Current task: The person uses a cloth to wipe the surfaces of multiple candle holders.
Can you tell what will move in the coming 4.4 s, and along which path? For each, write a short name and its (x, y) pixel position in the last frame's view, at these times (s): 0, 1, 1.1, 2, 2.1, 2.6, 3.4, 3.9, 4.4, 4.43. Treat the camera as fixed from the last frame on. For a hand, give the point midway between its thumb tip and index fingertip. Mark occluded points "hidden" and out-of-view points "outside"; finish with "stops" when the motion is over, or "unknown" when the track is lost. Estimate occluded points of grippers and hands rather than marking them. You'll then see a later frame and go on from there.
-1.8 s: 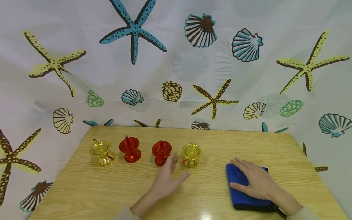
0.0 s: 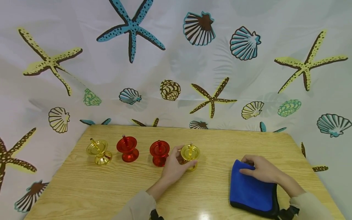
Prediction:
gold candle holder: (190, 156) (197, 163) (198, 164) (202, 168) (201, 168) (201, 169) (204, 171) stops
blue cloth with black trim: (253, 188) (236, 173) (236, 173) (229, 179) (228, 180) (218, 175) (221, 175) (224, 181) (220, 174) (219, 174)
left hand: (181, 149) (190, 157) (192, 158) (196, 162) (196, 162) (197, 165) (199, 165) (200, 163) (199, 166) (199, 167)
right hand: (223, 163) (219, 150) (218, 150) (205, 154) (203, 155) (199, 164) (200, 164) (203, 154) (200, 167) (200, 167)

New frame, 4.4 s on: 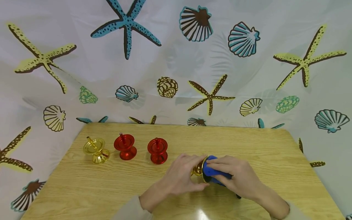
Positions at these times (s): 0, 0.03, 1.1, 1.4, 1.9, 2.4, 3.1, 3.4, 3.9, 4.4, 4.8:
blue cloth with black trim: (217, 172) (216, 172) (222, 183) (216, 180) (222, 184) (224, 179) (217, 180) (219, 185) (220, 195) (218, 186) (219, 186)
right hand: (197, 165) (197, 165) (203, 168) (197, 167) (199, 166) (206, 158) (203, 163) (200, 168) (196, 165) (198, 170) (204, 167)

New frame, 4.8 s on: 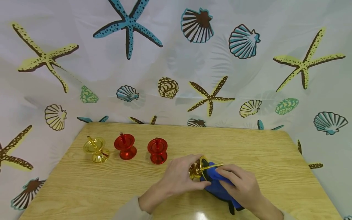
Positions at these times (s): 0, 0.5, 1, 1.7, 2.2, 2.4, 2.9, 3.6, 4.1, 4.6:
gold candle holder: (199, 169) (197, 169) (198, 170) (196, 163) (200, 167) (201, 166) (200, 165) stops
blue cloth with black trim: (219, 186) (223, 184) (217, 188) (220, 180) (216, 180) (218, 180) (218, 179) (214, 181) stops
left hand: (195, 162) (194, 162) (194, 163) (189, 152) (192, 152) (191, 153) stops
right hand: (204, 168) (209, 163) (203, 168) (209, 161) (204, 159) (205, 158) (204, 158) (195, 158) (197, 159) (203, 160)

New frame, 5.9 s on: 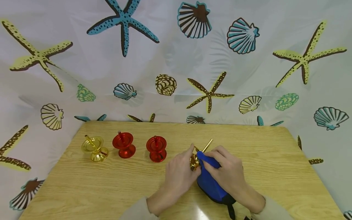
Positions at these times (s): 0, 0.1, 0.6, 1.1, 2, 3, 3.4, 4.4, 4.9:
gold candle holder: (195, 159) (195, 159) (196, 159) (194, 153) (205, 170) (207, 177) (201, 172) (199, 168) (203, 172)
blue cloth with black trim: (212, 182) (211, 181) (213, 181) (220, 181) (226, 172) (228, 171) (210, 162) (209, 159) (224, 174)
left hand: (186, 151) (186, 151) (187, 155) (185, 149) (192, 165) (194, 170) (191, 167) (190, 164) (190, 165)
right hand: (192, 153) (193, 154) (199, 160) (206, 157) (205, 147) (202, 161) (198, 169) (196, 167) (196, 157)

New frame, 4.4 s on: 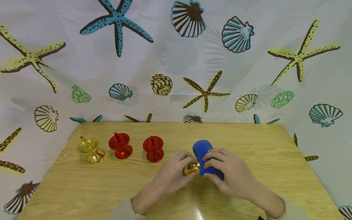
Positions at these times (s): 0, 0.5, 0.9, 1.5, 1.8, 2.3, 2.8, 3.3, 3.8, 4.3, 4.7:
gold candle holder: (195, 168) (200, 171) (203, 171) (200, 172) (196, 169) (194, 166) (200, 169) (198, 169) (191, 153) (194, 148) (195, 149)
blue cloth with black trim: (206, 159) (220, 173) (224, 174) (215, 166) (204, 155) (205, 154) (219, 170) (222, 172) (221, 167) (214, 170) (212, 171)
left hand: (186, 163) (186, 165) (188, 166) (188, 165) (186, 164) (185, 162) (186, 164) (186, 163) (182, 151) (185, 145) (183, 140)
right hand: (192, 167) (192, 157) (193, 154) (195, 162) (194, 170) (193, 168) (195, 151) (201, 146) (209, 141) (206, 145) (205, 146)

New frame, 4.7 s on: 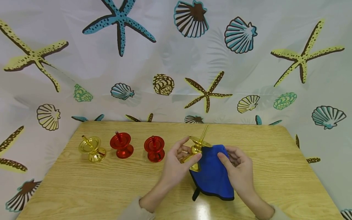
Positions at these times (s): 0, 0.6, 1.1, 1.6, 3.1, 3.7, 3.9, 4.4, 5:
gold candle holder: (196, 150) (201, 155) (202, 158) (199, 153) (201, 153) (198, 153) (196, 152) (199, 154) (203, 156)
right hand: (206, 147) (205, 148) (200, 150) (197, 149) (201, 144) (202, 147) (202, 151) (200, 149) (202, 146)

